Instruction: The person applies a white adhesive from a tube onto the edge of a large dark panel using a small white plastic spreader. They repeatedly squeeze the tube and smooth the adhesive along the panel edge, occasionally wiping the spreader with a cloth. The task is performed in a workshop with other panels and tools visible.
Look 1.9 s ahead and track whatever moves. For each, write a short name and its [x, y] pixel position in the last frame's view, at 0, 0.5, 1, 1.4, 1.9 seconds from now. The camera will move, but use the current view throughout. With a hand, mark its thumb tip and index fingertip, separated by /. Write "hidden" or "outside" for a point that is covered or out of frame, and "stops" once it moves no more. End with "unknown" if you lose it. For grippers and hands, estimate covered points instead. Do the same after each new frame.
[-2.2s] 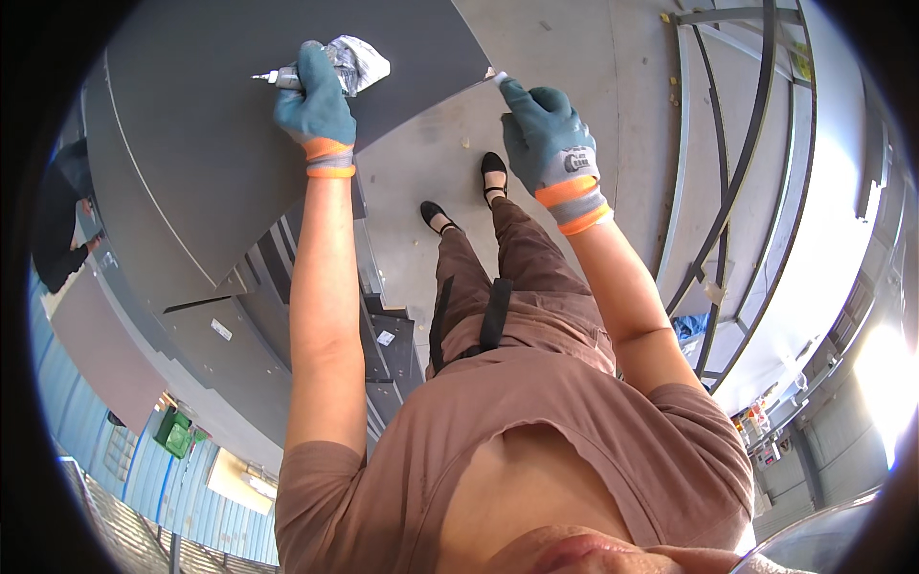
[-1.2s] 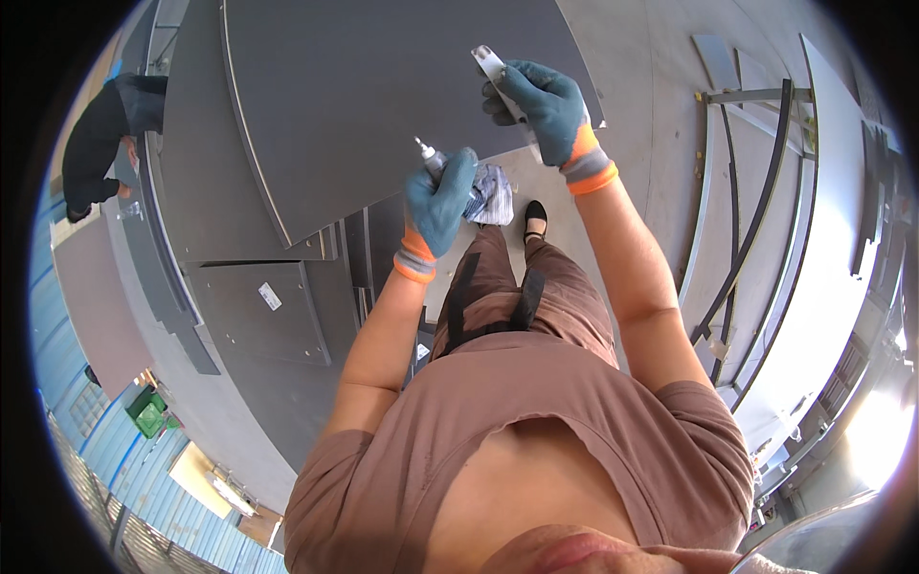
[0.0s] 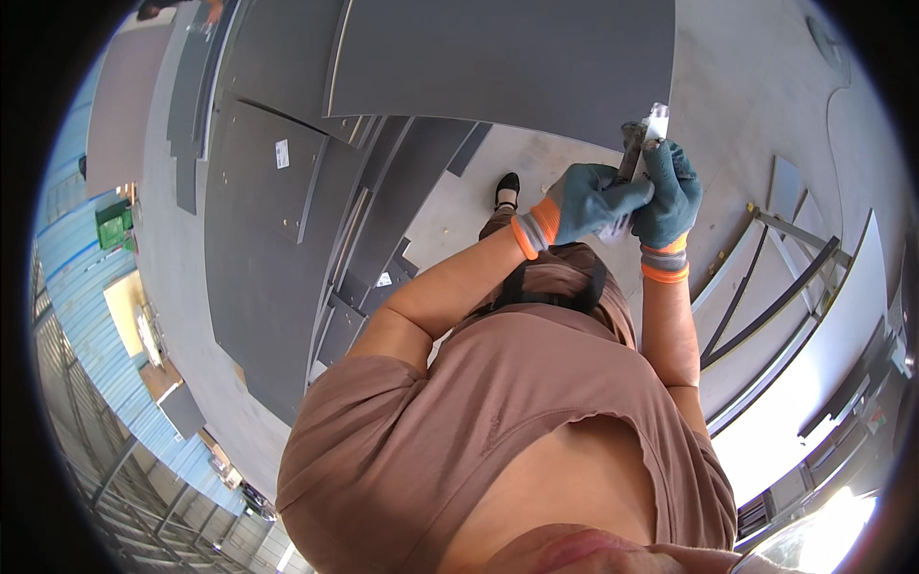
gray adhesive tube with white nozzle: [632, 152] [669, 151] [705, 152] [676, 165] [672, 177]
white plastic spreader: [650, 139] [627, 148] [630, 126] [589, 55] hidden
crumpled stained white cloth: [615, 227] [609, 226] [603, 199] [591, 80] hidden
left hand: [636, 182]/[626, 202] [632, 190]/[630, 201] [614, 168]/[620, 169] [591, 58]/[594, 67] unknown
right hand: [651, 147]/[635, 140] [647, 147]/[618, 125] [706, 186]/[716, 127] [670, 195]/[689, 140] [672, 183]/[680, 158]

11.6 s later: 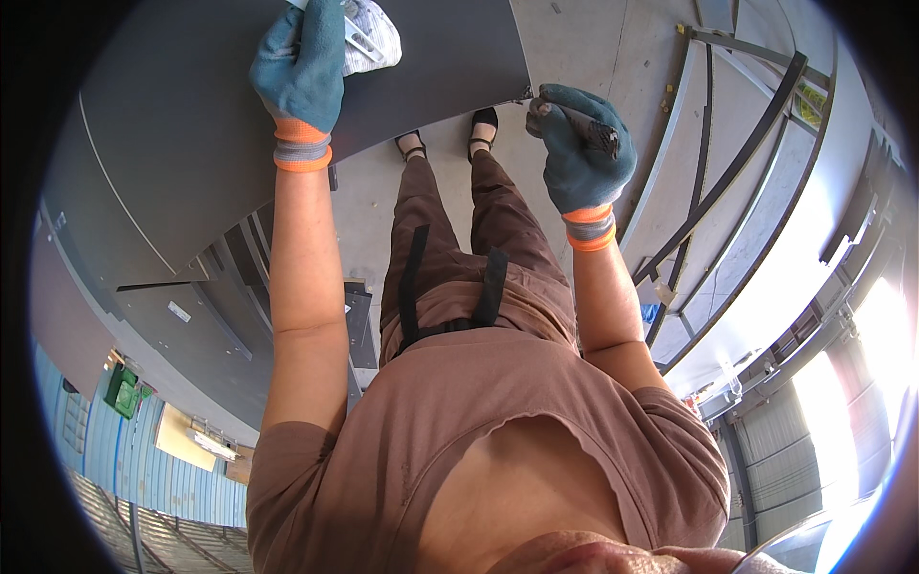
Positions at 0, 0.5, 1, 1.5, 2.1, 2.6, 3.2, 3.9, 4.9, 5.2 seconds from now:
gray adhesive tube with white nozzle: [586, 128] [572, 128] [546, 132] [547, 130] [575, 130] [570, 129] [580, 129] [584, 129] [600, 132] [597, 129]
right hand: [542, 114]/[547, 98] [528, 115]/[532, 97] [501, 120]/[501, 102] [506, 119]/[508, 99] [529, 117]/[534, 99] [523, 116]/[529, 99] [538, 113]/[539, 99] [540, 114]/[546, 99] [553, 113]/[561, 99] [548, 112]/[558, 98]

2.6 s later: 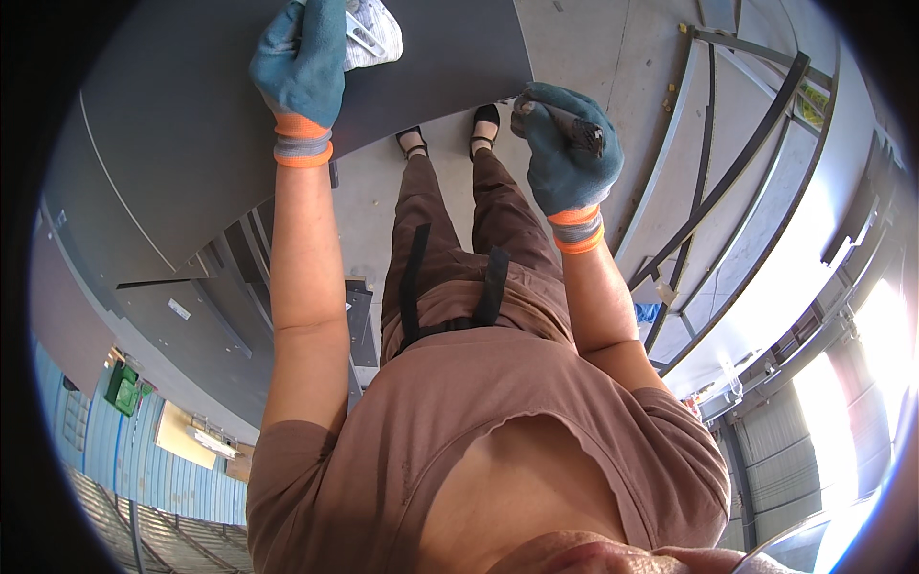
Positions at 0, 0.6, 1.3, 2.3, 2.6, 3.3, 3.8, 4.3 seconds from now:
gray adhesive tube with white nozzle: [573, 126] [583, 126] [587, 126] [602, 129] [600, 127] [600, 126] [602, 125] [617, 125]
left hand: [332, 15]/[347, 15] [330, 14]/[343, 12] [329, 14]/[340, 8] [326, 13]/[335, 4] [326, 12]/[332, 3] [323, 12]/[328, 0] [322, 10]/outside [325, 8]/outside
right hand: [525, 113]/[531, 95] [540, 110]/[542, 96] [543, 111]/[548, 96] [556, 110]/[564, 96] [550, 109]/[560, 95] [551, 107]/[561, 95] [553, 106]/[561, 94] [576, 103]/[576, 94]

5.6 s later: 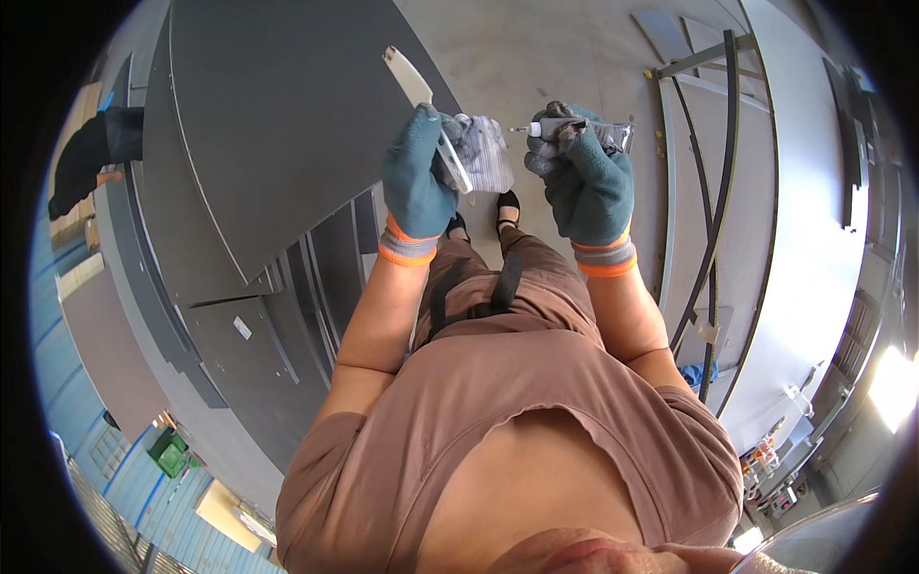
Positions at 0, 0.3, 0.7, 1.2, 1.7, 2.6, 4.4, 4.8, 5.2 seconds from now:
gray adhesive tube with white nozzle: [579, 132] [567, 168] [483, 256] [532, 210] [720, 225] [809, 204] [805, 201] [812, 192] [840, 224]
white plastic spreader: [427, 112] [410, 128] [382, 172] [471, 214] [690, 229] [785, 152] [808, 172] [815, 160] [840, 196]
crumpled stained white cloth: [482, 152] [465, 188] [390, 287] [412, 378] hidden hidden [872, 280] [805, 255] [787, 262]
left hand: [420, 118]/[448, 126] [401, 128]/[435, 143] [383, 183]/[414, 193] [463, 240]/[492, 223] [681, 242]/[693, 249] [777, 156]/[777, 174] [799, 163]/[808, 189] [807, 179]/[804, 191] [847, 210]/[837, 217]
right hand: [574, 131]/[552, 108] [567, 166]/[544, 142] [477, 236]/[472, 213] [496, 242]/[497, 220] [677, 250]/[704, 223] [792, 216]/[814, 211] [794, 242]/[787, 224] [781, 257]/[783, 250] [778, 242]/[774, 240]

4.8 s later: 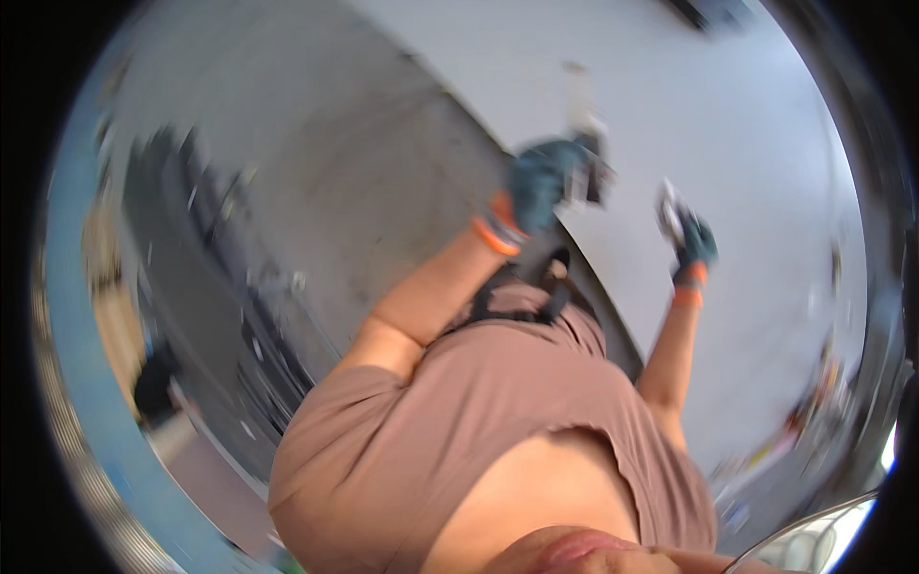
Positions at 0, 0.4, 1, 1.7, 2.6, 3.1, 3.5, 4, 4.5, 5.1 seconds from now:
gray adhesive tube with white nozzle: [595, 161] [629, 172] [436, 332] [396, 365] [440, 357] [512, 358] [647, 332] [675, 343] [743, 372] [785, 413]
white plastic spreader: [580, 126] [601, 147] [391, 329] [361, 360] [399, 349] [468, 351] [617, 328] [676, 322] [753, 356] [794, 402]
crumpled stained white cloth: [669, 212] [701, 218] [718, 216] [738, 214] stops
left hand: [569, 158]/[592, 164] [615, 154]/[628, 165] [409, 348]/[432, 323] [377, 376]/[401, 366] [413, 365]/[440, 362] [484, 374]/[509, 360] [620, 346]/[638, 337] [667, 343]/[673, 354] [747, 362]/[738, 376] [790, 407]/[780, 417]
right hand: [686, 218]/[687, 209] [704, 197]/[700, 197] [708, 157]/[734, 156] [717, 196]/[734, 180] [693, 212]/[722, 205] [688, 214]/[719, 206] [689, 222]/[706, 206] [690, 354]/[668, 325] [756, 375]/[743, 351] [772, 419]/[775, 419]

